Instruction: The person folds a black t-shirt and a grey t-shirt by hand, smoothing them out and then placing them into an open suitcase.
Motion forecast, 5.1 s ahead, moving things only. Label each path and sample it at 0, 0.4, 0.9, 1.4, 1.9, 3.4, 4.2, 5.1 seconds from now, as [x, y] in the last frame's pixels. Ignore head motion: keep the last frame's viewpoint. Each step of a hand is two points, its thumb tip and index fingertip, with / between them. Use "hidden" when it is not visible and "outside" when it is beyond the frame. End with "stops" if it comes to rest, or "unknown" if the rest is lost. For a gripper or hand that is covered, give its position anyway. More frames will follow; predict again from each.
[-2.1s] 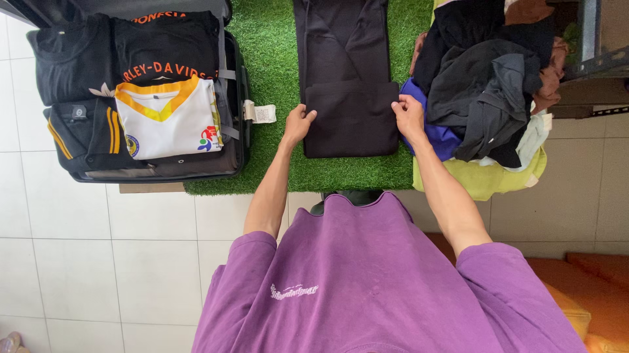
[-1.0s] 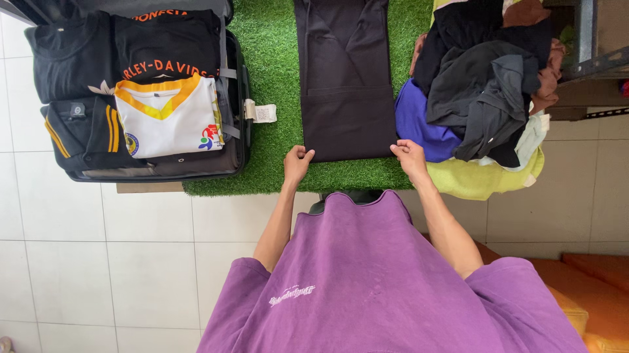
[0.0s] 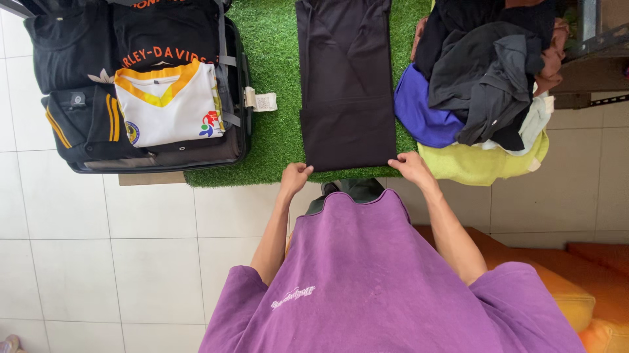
black t-shirt with white text: [347, 80] [348, 81] [346, 80] [348, 83] [347, 83] [345, 83] [345, 94] [350, 100]
left hand: [312, 167]/[305, 165] [312, 118]/[299, 111] [312, 113]/[305, 112] [311, 112]/[312, 117] [317, 112]/[314, 112] [311, 156]/[305, 163] [310, 189]/[308, 169] [315, 162]/[306, 157]
right hand: [391, 162]/[401, 168] [391, 114]/[400, 106] [384, 111]/[394, 103] [389, 110]/[394, 103] [379, 107]/[388, 101] [390, 148]/[394, 154] [398, 178]/[390, 161] [392, 175]/[392, 160]

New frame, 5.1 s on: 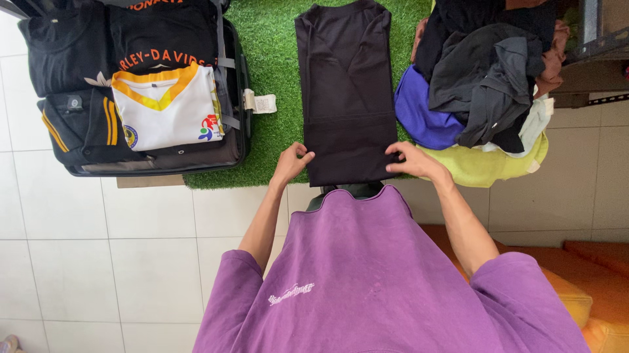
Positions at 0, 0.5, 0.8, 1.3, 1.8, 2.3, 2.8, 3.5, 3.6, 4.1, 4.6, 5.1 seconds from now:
black t-shirt with white text: [348, 93] [346, 94] [345, 93] [347, 93] [346, 95] [346, 91] [345, 83] [346, 74] stops
left hand: [313, 156]/[305, 151] [318, 159]/[312, 161] [318, 155]/[314, 150] [313, 162]/[309, 168] [313, 171]/[301, 168] [308, 153]/[308, 141] [311, 134]/[311, 126] [312, 102]/[304, 96] [314, 102]/[303, 91] [313, 108]/[305, 94] [310, 104]/[304, 99] [321, 99]/[304, 83]
right hand: [390, 168]/[390, 153] [389, 148]/[394, 148] [388, 145]/[386, 148] [392, 155]/[397, 155] [396, 159]/[408, 157] [402, 145]/[393, 136] [392, 120]/[392, 117] [393, 94]/[398, 93] [392, 93]/[397, 92] [390, 88]/[396, 88] [392, 86]/[400, 84] [385, 86]/[395, 71]

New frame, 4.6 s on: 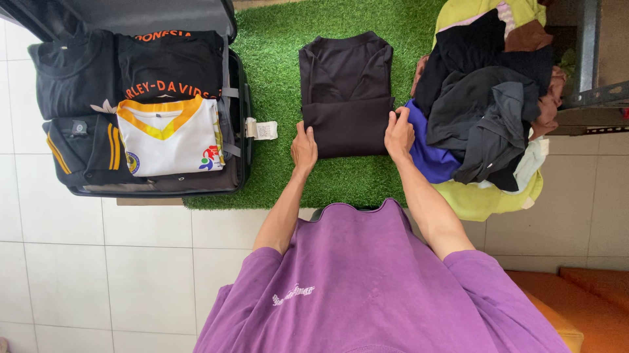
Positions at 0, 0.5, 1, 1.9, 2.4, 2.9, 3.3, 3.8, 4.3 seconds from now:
black t-shirt with white text: [346, 98] [346, 98] [346, 102] [348, 102] [352, 127] [358, 115] [358, 110] [352, 110] [351, 109]
left hand: [309, 128]/[303, 121] [320, 124]/[303, 108] [344, 138]/[335, 116] [317, 168]/[315, 151] [321, 186]/[313, 161] [316, 146]/[315, 138] [318, 119]/[316, 111] [313, 102]/[310, 94] [319, 90]/[296, 77]
right hand: [391, 112]/[399, 111] [384, 114]/[394, 100] [348, 138]/[351, 117] [382, 164]/[379, 145] [394, 171]/[390, 159] [393, 160]/[396, 128] [397, 120]/[397, 105] [392, 97]/[391, 100] [384, 92]/[399, 70]

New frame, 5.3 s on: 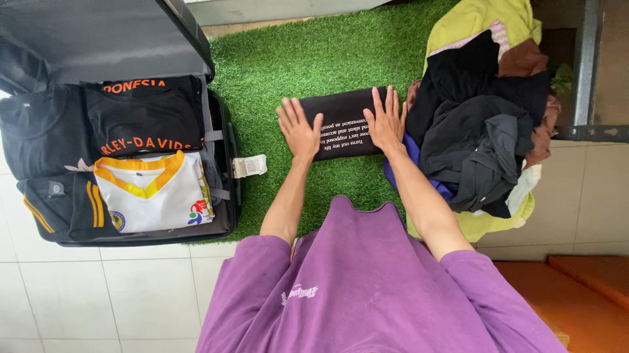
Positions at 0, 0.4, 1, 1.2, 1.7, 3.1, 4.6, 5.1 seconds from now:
black t-shirt with white text: [342, 124] [340, 123] [322, 119] [319, 129] [339, 134] [340, 135] [358, 185] [326, 217]
left hand: [320, 114]/[292, 99] [315, 140]/[291, 135] [339, 144]/[314, 118] [367, 151]/[335, 118] [317, 142]/[308, 129] [305, 132]/[283, 125] [305, 186]/[302, 164] [263, 223]/[264, 191]
right hand: [367, 110]/[377, 87] [370, 117]/[379, 91] [352, 136]/[345, 116] [351, 127]/[341, 129] [397, 133]/[393, 127] [380, 116]/[399, 103] [409, 180]/[403, 159] [391, 213]/[386, 184]

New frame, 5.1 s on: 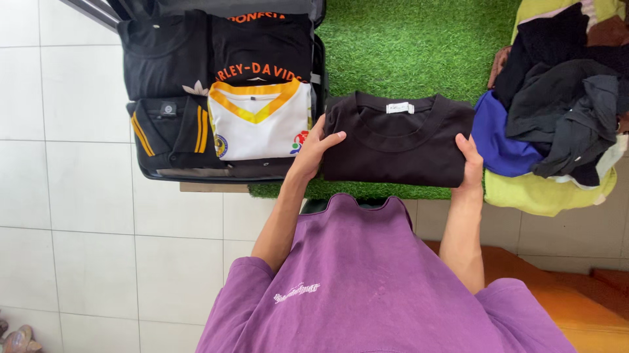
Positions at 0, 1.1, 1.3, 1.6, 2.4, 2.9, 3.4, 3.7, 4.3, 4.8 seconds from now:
black t-shirt with white text: [397, 139] [348, 120] [318, 119] [242, 116] [198, 25] [216, 14] [216, 23] [214, 17] [210, 17] [123, 72]
left hand: [343, 133]/[342, 112] [292, 115]/[293, 96] [269, 114]/[271, 94] [211, 111]/[215, 92] [174, 23]/[182, 18] [187, 15]/[189, 14] [189, 15]/[186, 18] [190, 12]/[188, 16] [183, 11]/[182, 9] [96, 65]/[110, 62]
right hand: [460, 136]/[453, 116] [411, 113]/[407, 96] [388, 108]/[385, 93] [327, 108]/[328, 93] [286, 14]/[289, 5] [288, 6]/[291, 3] [287, 24]/outside [290, 16]/outside [288, 18]/outside [234, 70]/[236, 39]

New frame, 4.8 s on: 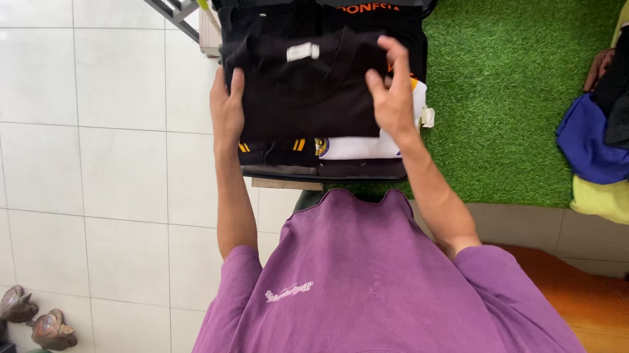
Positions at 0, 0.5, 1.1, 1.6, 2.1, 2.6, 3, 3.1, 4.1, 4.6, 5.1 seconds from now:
black t-shirt with white text: [307, 86] [289, 143] [287, 142] [284, 141] [292, 140] [283, 135] stops
left hand: [237, 69]/[242, 64] [235, 122]/[239, 117] [244, 118]/[232, 104] [272, 117]/[254, 91] [287, 115]/[271, 91] [293, 109]/[274, 82] [340, 123]/[328, 97] [348, 127]/[338, 103] [338, 50]/[342, 39] [327, 29]/[326, 26] [338, 44]/[333, 20]
right hand: [369, 75]/[381, 42] [343, 126]/[354, 104] [336, 125]/[344, 98] [322, 126]/[330, 97] [315, 127]/[326, 98] [336, 125]/[350, 93] [402, 128]/[424, 97] [411, 134]/[432, 103] [422, 63]/[424, 46] [386, 32]/[387, 27] [388, 38]/[390, 20]

